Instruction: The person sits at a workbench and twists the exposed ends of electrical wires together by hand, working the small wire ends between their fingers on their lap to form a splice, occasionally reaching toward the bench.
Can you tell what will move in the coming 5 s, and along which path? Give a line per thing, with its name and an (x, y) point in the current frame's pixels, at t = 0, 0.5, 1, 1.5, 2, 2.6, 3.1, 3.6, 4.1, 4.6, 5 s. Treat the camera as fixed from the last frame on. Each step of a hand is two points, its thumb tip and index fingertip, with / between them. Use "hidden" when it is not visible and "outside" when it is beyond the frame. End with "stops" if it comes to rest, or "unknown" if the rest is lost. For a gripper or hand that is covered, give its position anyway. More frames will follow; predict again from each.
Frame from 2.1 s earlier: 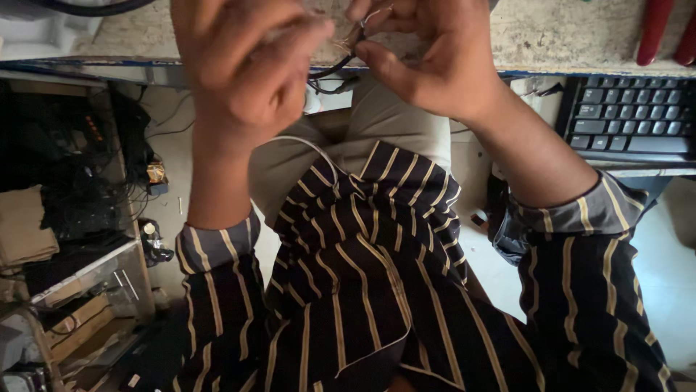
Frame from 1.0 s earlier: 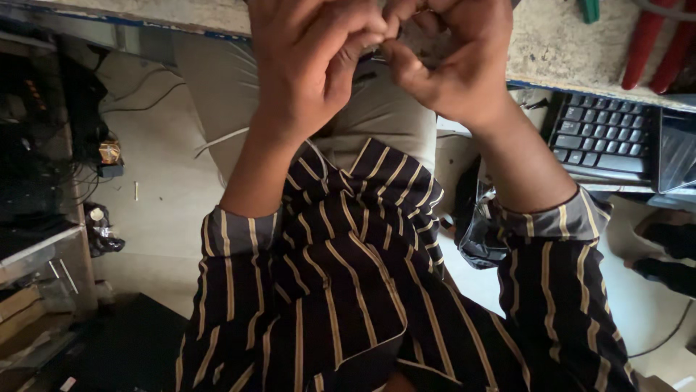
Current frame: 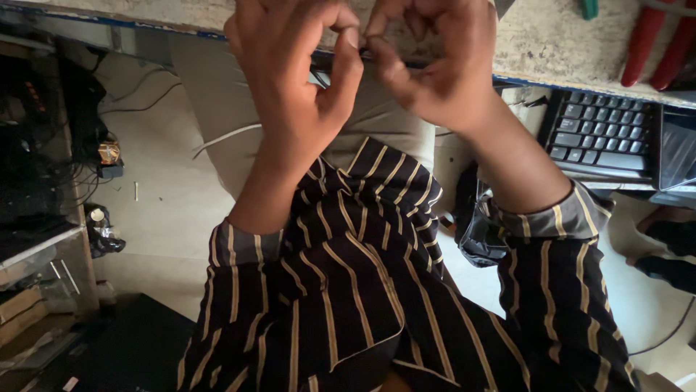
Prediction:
black cable: (321, 78) outside outside outside outside outside (323, 7) (391, 31) (359, 49) (279, 6) (360, 57)
gray cable: hidden outside outside outside outside outside outside (392, 3) outside outside hidden
left hand: (354, 37)/(348, 25) (371, 55)/(367, 39) (370, 48)/(365, 31) (366, 54)/(363, 34) (367, 47)/(362, 33) (376, 54)/(367, 33) (380, 56)/(367, 32) (368, 50)/(362, 40) (374, 46)/(369, 32) (376, 35)/(378, 17) (378, 37)/(377, 24)
right hand: (372, 40)/(403, 4) (414, 28)/outside (401, 41)/outside (405, 34)/(398, 4) (401, 33)/(403, 6) (405, 34)/(396, 29) (390, 45)/(385, 24) (410, 39)/(408, 4) (406, 34)/(411, 27) (407, 28)/(416, 23) (416, 31)/(412, 28)

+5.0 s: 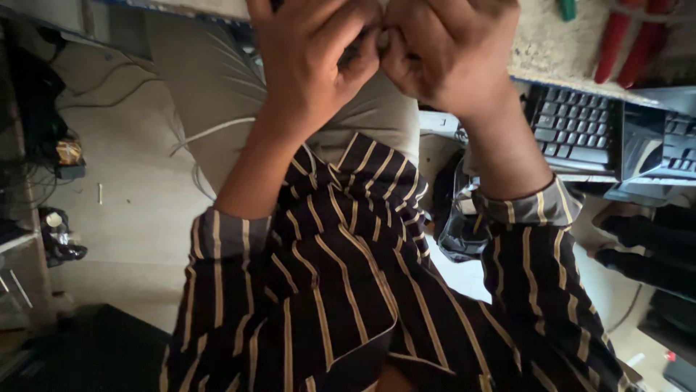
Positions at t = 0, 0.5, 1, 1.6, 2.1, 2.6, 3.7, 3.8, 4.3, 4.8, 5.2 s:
black cable: (350, 52) (350, 50) (390, 13) (354, 39) (353, 47) outside outside outside outside outside outside
left hand: (368, 34)/(369, 20) (367, 34)/(373, 9) (368, 28)/(368, 13) (370, 25)/(367, 16) (373, 28)/(370, 15) (372, 21)/(374, 10) (362, 27)/(358, 22) (361, 33)/(356, 24) (347, 59)/(359, 54) (350, 61)/(351, 56) (341, 68)/(338, 66)

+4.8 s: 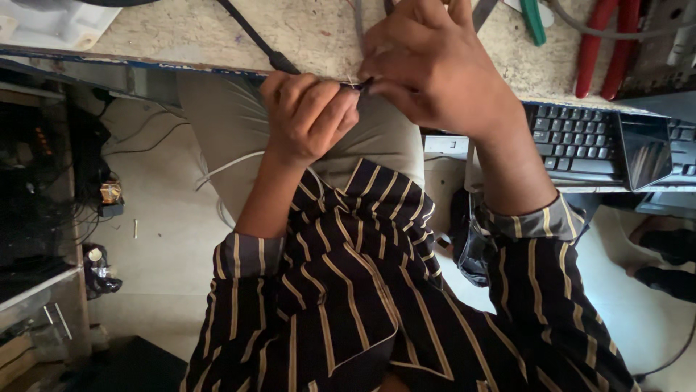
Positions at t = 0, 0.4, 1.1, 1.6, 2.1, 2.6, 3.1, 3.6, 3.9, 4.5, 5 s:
black cable: (250, 30) (240, 34) (231, 33) (231, 35) (230, 35) (223, 25) (214, 18) (217, 19) (220, 21) (219, 24) (225, 17)
gray cable: (359, 24) (366, 19) (364, 19) (366, 27) (361, 25) (354, 15) (345, 10) (355, 12) (367, 3) (386, 4) (373, 66)
left hand: (352, 95)/(351, 91) (343, 102)/(339, 100) (343, 95)/(338, 92) (345, 87)/(342, 84) (342, 88)/(331, 85) (343, 84)/(337, 79) (330, 75)/(326, 71) (329, 78)/(324, 79) (338, 83)/(336, 84) (340, 92)/(337, 86) (340, 67)/(335, 70)
right hand: (382, 90)/(376, 78) (375, 107)/(368, 84) (371, 90)/(365, 86) (369, 76)/(394, 70) (369, 66)/(402, 63) (363, 74)/(394, 58) (344, 92)/(343, 53) (340, 100)/(350, 61) (365, 83)/(362, 58) (386, 78)/(363, 67) (395, 52)/(381, 45)

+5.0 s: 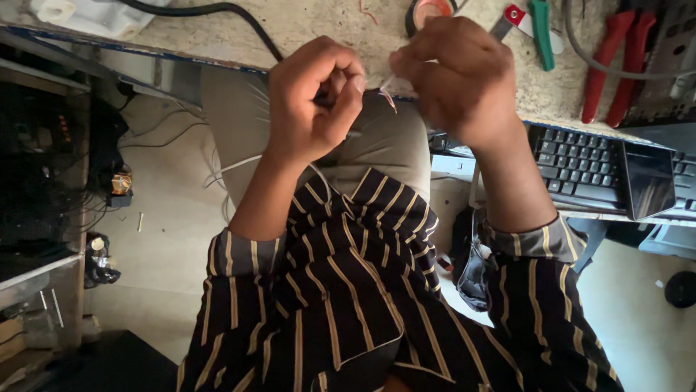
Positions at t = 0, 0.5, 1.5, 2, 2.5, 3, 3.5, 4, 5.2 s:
black cable: (254, 24) outside (267, 4) (271, 9) (271, 10) (272, 11) (282, 21) outside outside
gray cable: (388, 79) outside (412, 52) (403, 53) (403, 52) (411, 47) (411, 50) outside outside
left hand: (357, 79)/(352, 81) (372, 33)/(372, 34) (363, 56)/(366, 46) (362, 57)/(375, 41) (362, 52)/(365, 45) (362, 49)/(364, 42) (386, 65)/(384, 53) (354, 53)/(352, 43) (453, 196)/(463, 185)
right hand: (411, 69)/(398, 61) (419, 68)/(416, 36) (374, 72)/(390, 55) (375, 70)/(388, 52) (380, 74)/(387, 53) (378, 68)/(409, 25) (384, 68)/(415, 32) (583, 328)/(434, 209) (431, 257)/(382, 241)

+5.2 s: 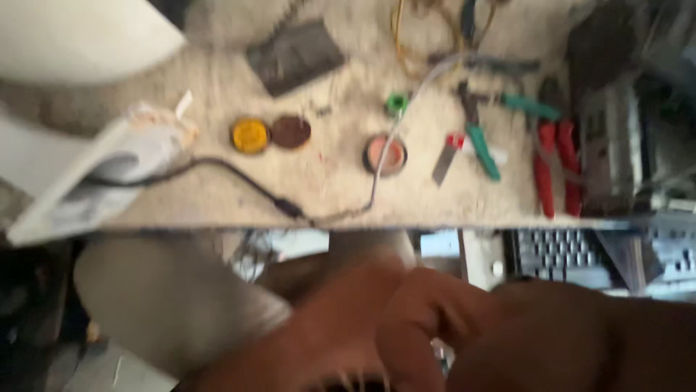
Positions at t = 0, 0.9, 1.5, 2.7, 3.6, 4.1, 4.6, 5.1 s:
black cable: (231, 169) (231, 169) (231, 169) (217, 163) stops
gray cable: (419, 89) (419, 89) (419, 89) (419, 89) (423, 83) (416, 91) (398, 116) (396, 123)
left hand: (443, 303)/(450, 291) (544, 301)/(550, 293) (588, 338)/(592, 329) (335, 214)/(332, 190) (340, 197)/(338, 181) (343, 182)/(338, 176) (335, 176)/(334, 170) (335, 180)/(334, 175)
right hand: outside (446, 358)/(399, 313) outside/(404, 390) outside (379, 201)/(369, 185) (364, 180)/(365, 170) stops

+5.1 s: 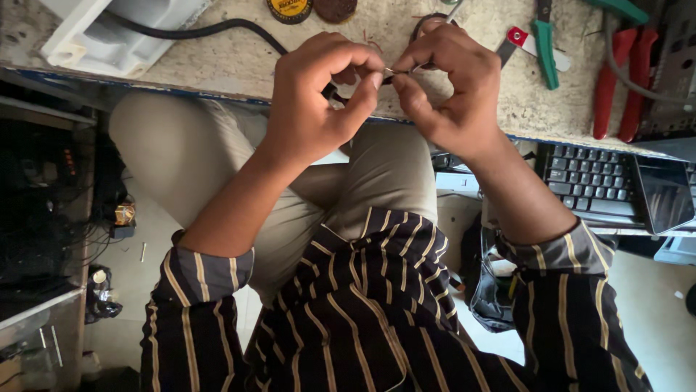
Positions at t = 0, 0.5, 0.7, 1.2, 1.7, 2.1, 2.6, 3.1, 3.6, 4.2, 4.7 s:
black cable: (250, 25) (252, 26) (256, 28) (263, 34) (278, 48) (281, 50) (284, 52) (287, 54) (327, 91) (296, 60) (342, 99)
gray cable: (454, 11) (421, 68) (419, 67) (406, 83) (407, 89) hidden hidden hidden hidden hidden hidden
left hand: (373, 77)/(373, 69) (372, 74)/(367, 69) (378, 79)/(372, 67) (367, 81)/(366, 77) (365, 85)/(361, 84) (365, 89)/(360, 82) (357, 87)/(355, 85) (355, 71)/(356, 78) (350, 87)/(349, 81) (362, 91)/(357, 91) (361, 90)/(355, 87)
right hand: (404, 83)/(407, 68) (403, 85)/(407, 75) (404, 85)/(405, 70) (394, 101)/(402, 85) (389, 95)/(398, 91) (380, 96)/(392, 86) (385, 97)/(391, 91) (388, 99)/(389, 95) (386, 101)/(390, 97) (381, 100)/(389, 95) (380, 99)/(383, 95)

